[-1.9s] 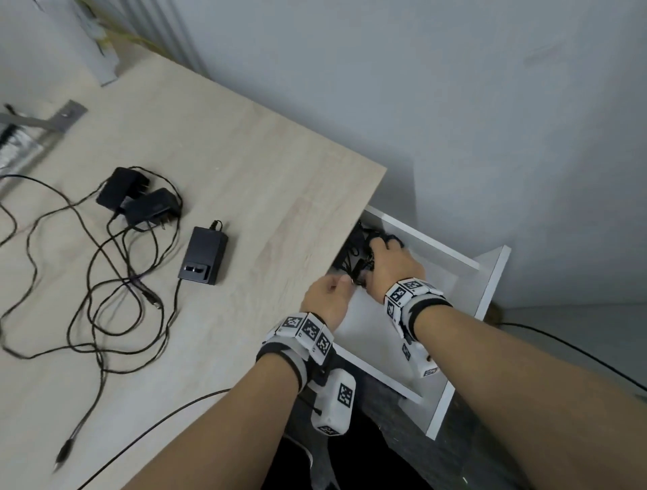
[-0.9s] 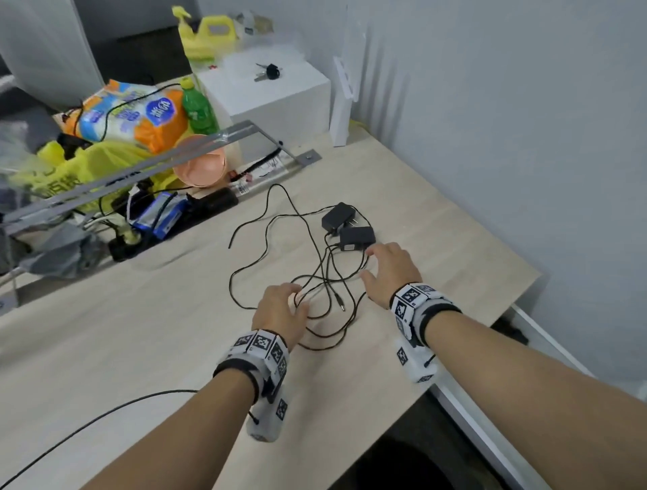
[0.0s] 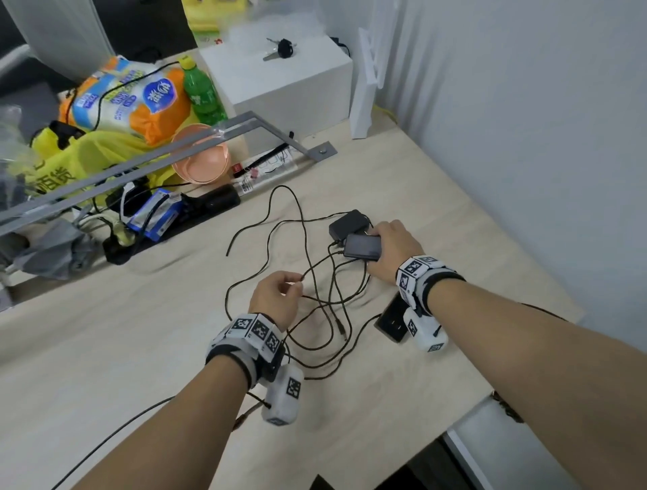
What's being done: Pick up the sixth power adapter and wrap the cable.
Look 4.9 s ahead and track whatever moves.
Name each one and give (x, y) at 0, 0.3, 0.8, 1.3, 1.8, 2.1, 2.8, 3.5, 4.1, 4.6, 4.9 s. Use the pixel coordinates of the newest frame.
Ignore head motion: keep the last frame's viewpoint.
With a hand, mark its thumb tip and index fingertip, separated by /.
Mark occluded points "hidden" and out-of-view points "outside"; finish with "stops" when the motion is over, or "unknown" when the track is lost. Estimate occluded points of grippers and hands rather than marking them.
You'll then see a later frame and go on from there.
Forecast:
black power adapter with cable: (362, 247) (382, 234) (407, 213) (522, 72) hidden (471, 154) (312, 183) (385, 312) (427, 304) (364, 241) (353, 243)
left hand: (299, 281)/(304, 280) (295, 290)/(293, 295) (294, 342)/(282, 312) (340, 309)/(323, 266) (366, 241)/(344, 219) (386, 230)/(334, 183) (322, 169)/(343, 182) (397, 352)/(395, 256) (430, 433)/(428, 312) (374, 292)/(336, 235) (350, 285)/(339, 216)
right hand: (369, 264)/(373, 236) (393, 258)/(394, 225) (392, 242)/(427, 220) (465, 122)/(540, 92) unknown

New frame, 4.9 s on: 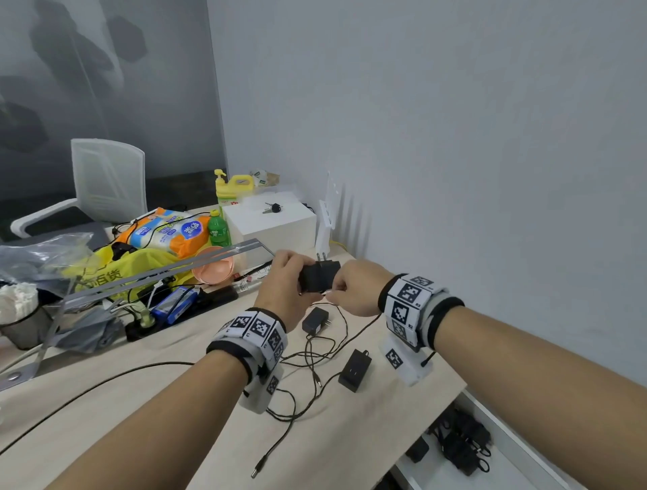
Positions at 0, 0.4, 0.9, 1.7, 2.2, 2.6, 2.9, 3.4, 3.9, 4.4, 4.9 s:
black power adapter with cable: (319, 276) (324, 315) (350, 294) (332, 305) (338, 310) (338, 325) (335, 293) (316, 296) (335, 316) (334, 296) (324, 289)
left hand: (319, 294)/(314, 263) (311, 328)/(321, 297) (335, 321)/(334, 285) (320, 321)/(327, 288) (338, 325)/(335, 285) (341, 331)/(339, 314) (334, 303)/(333, 286) (326, 310)/(312, 288) (336, 336)/(338, 306) (336, 308)/(333, 291) (328, 294)/(327, 286)
right hand: (327, 291)/(343, 306) (324, 259)/(347, 253) (349, 275)/(359, 284) (332, 290)/(342, 289) (334, 287)/(340, 295) (335, 285)/(346, 296) (347, 278)/(356, 296) (327, 310)/(336, 319) (341, 287)/(347, 290) (347, 304)/(341, 310) (349, 300)/(346, 299)

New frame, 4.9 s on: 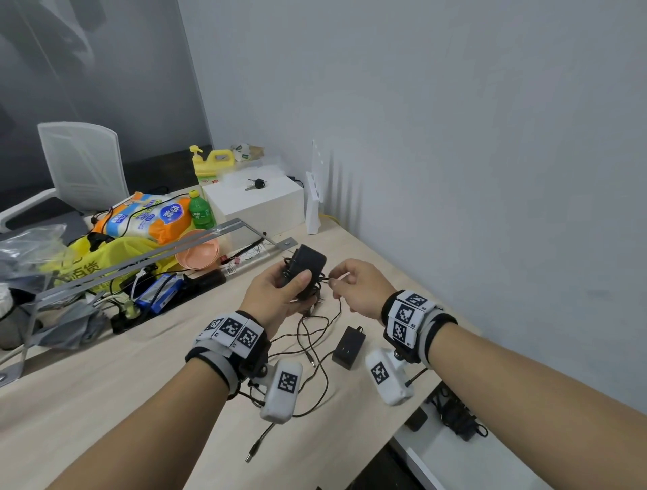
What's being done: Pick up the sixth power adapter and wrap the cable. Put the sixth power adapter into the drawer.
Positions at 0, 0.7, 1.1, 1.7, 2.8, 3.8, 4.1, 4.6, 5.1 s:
black power adapter with cable: (303, 270) (304, 270) (299, 269) (289, 278) (299, 305) (427, 350) (478, 410) (443, 438) (437, 432)
left hand: (307, 276)/(307, 266) (316, 273)/(306, 267) (320, 275)/(307, 267) (313, 306)/(300, 285) (315, 314)/(312, 317) (425, 346)/(423, 355) (450, 395)/(439, 387) (443, 412)/(436, 401) (438, 418)/(434, 405)
right hand: (331, 279)/(328, 279) (323, 258)/(317, 255) (319, 267)/(309, 257) (297, 289)/(289, 286) (324, 288)/(323, 279) (420, 356)/(430, 346) (476, 419)/(485, 406) (444, 448)/(449, 432) (446, 440)/(449, 427)

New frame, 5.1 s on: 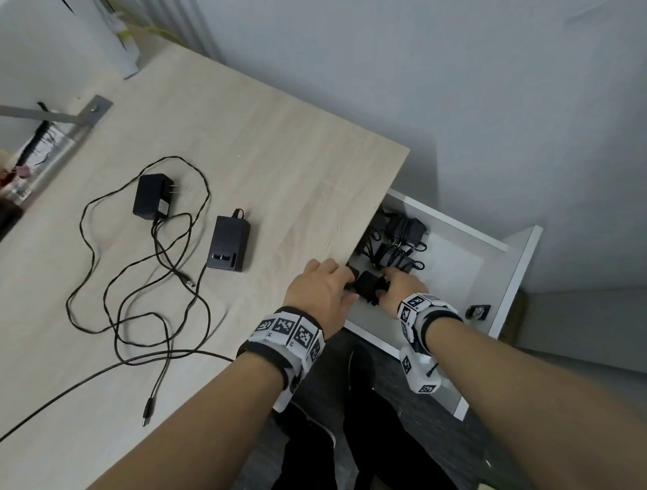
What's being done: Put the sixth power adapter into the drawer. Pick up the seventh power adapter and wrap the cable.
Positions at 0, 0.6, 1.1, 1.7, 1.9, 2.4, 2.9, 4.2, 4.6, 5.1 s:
black power adapter with cable: (154, 196) (154, 196) (154, 196) (146, 195) (151, 202) (99, 183) (19, 239) outside outside (43, 261)
left hand: (356, 291)/(352, 274) (238, 281)/(233, 261) (111, 323)/(109, 299) (100, 303)/(106, 279) (98, 302)/(110, 281) (82, 278)/(76, 263) outside/(6, 250) outside outside outside
right hand: (379, 291)/(383, 272) (338, 225)/(344, 212) (174, 233)/(188, 216) (125, 223)/(139, 177) (135, 232)/(136, 179) (80, 216)/(63, 149) (17, 296)/outside (50, 305)/(46, 277) outside outside

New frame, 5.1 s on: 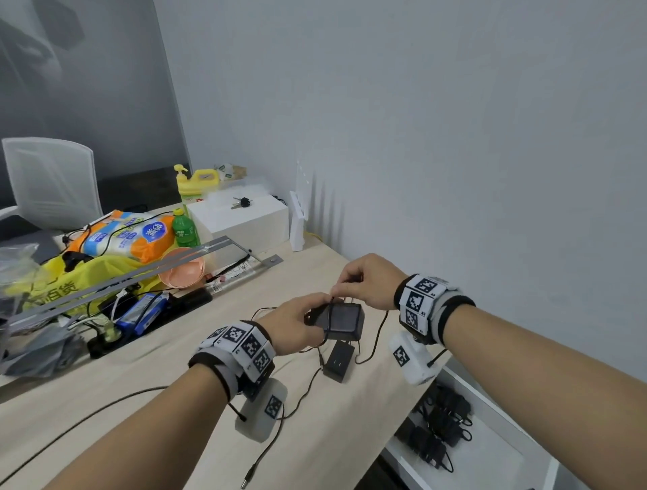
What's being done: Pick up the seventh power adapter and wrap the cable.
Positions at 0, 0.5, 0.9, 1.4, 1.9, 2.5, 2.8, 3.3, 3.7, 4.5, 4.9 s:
black power adapter with cable: (339, 320) (344, 311) (334, 307) (308, 284) (311, 304) (313, 271) (319, 283) (306, 299) (321, 314) (293, 269) (304, 286)
left hand: (322, 335)/(341, 310) (333, 322)/(337, 302) (329, 308)/(325, 296) (300, 287)/(298, 273) (301, 302)/(304, 276) (304, 278)/(305, 258) (317, 293)/(315, 268) (301, 309)/(304, 280) (313, 326)/(325, 297) (294, 280)/(291, 257) (297, 297)/(307, 273)
right hand: (329, 290)/(338, 294) (336, 283)/(341, 296) (334, 289)/(329, 296) (319, 306)/(313, 321) (303, 286)/(320, 294) (333, 276)/(326, 282) (331, 299)/(328, 301) (315, 284)/(336, 294) (322, 280)/(336, 281) (309, 279)/(319, 296) (314, 269)/(328, 269)

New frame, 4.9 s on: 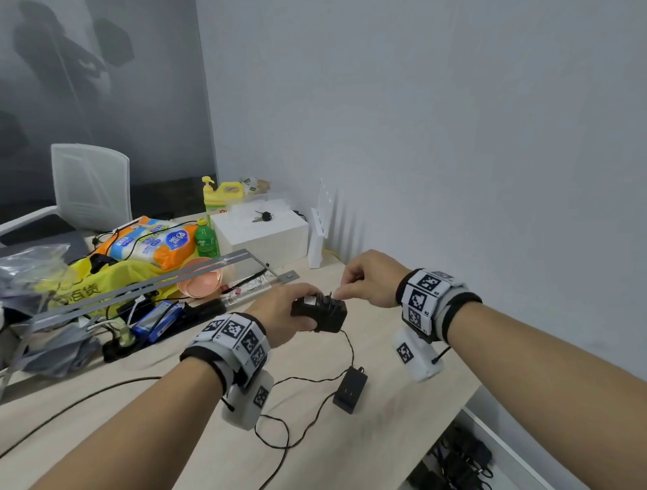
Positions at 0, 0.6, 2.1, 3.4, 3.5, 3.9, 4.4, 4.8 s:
black power adapter with cable: (320, 312) (329, 295) (319, 293) (309, 290) (310, 290) (307, 288) stops
left hand: (312, 322)/(324, 297) (323, 312)/(328, 285) (312, 305)/(318, 292) (326, 302)/(302, 268) (321, 301)/(306, 271) (311, 286)/(312, 282) (312, 288)/(310, 275) (309, 291)/(309, 271)
right hand: (331, 294)/(346, 295) (339, 284)/(336, 295) (330, 307)/(318, 298) (331, 294)/(329, 298) (332, 294)/(331, 299) (329, 282)/(337, 286) (318, 280)/(322, 276) (314, 279)/(317, 276)

